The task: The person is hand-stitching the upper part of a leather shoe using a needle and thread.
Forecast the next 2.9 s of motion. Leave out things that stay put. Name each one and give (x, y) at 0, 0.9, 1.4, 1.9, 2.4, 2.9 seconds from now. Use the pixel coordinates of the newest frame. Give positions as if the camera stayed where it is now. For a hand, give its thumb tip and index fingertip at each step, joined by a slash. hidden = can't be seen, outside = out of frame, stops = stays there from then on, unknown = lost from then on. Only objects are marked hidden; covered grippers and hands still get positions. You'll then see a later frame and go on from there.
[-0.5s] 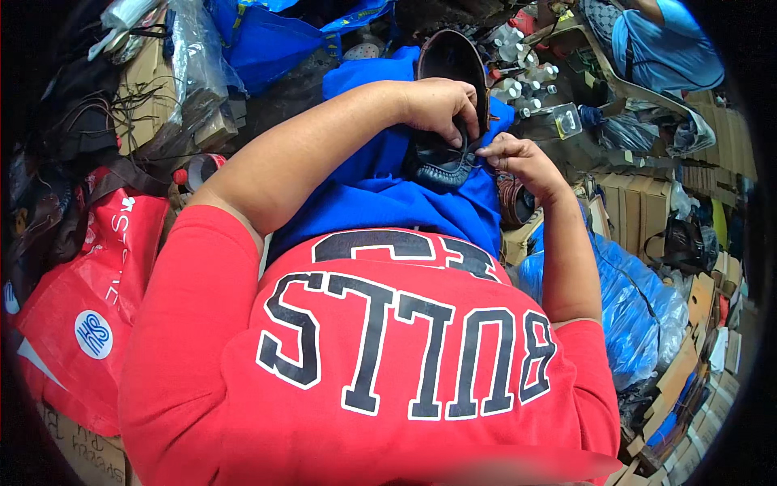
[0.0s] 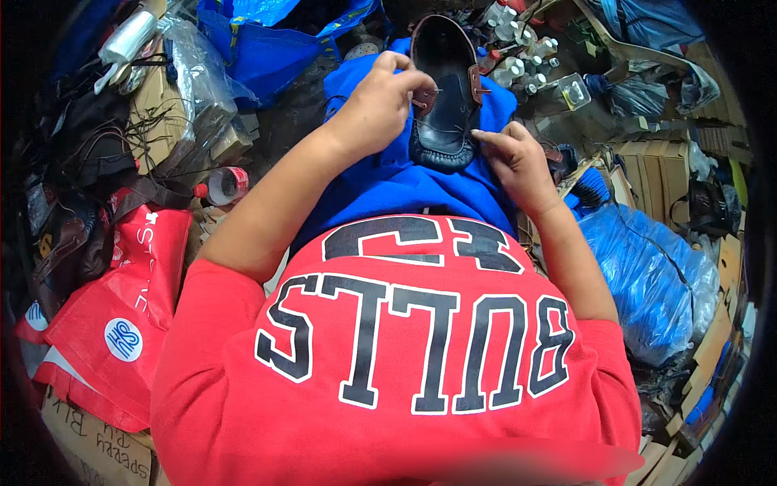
needle with dark thread: (469, 131) (455, 128) (462, 130) (459, 127) (461, 133) (489, 126)
left hand: (413, 101)/(434, 91) (425, 127)/(437, 125) (435, 131)/(444, 128) (434, 132)/(442, 120) (448, 130)/(446, 124) (436, 122)/(440, 121)
right hand: (485, 152)/(477, 139) (499, 143)/(472, 130) (496, 146)/(470, 132) (480, 146)/(470, 126) (465, 138)/(468, 134) (498, 146)/(501, 145)

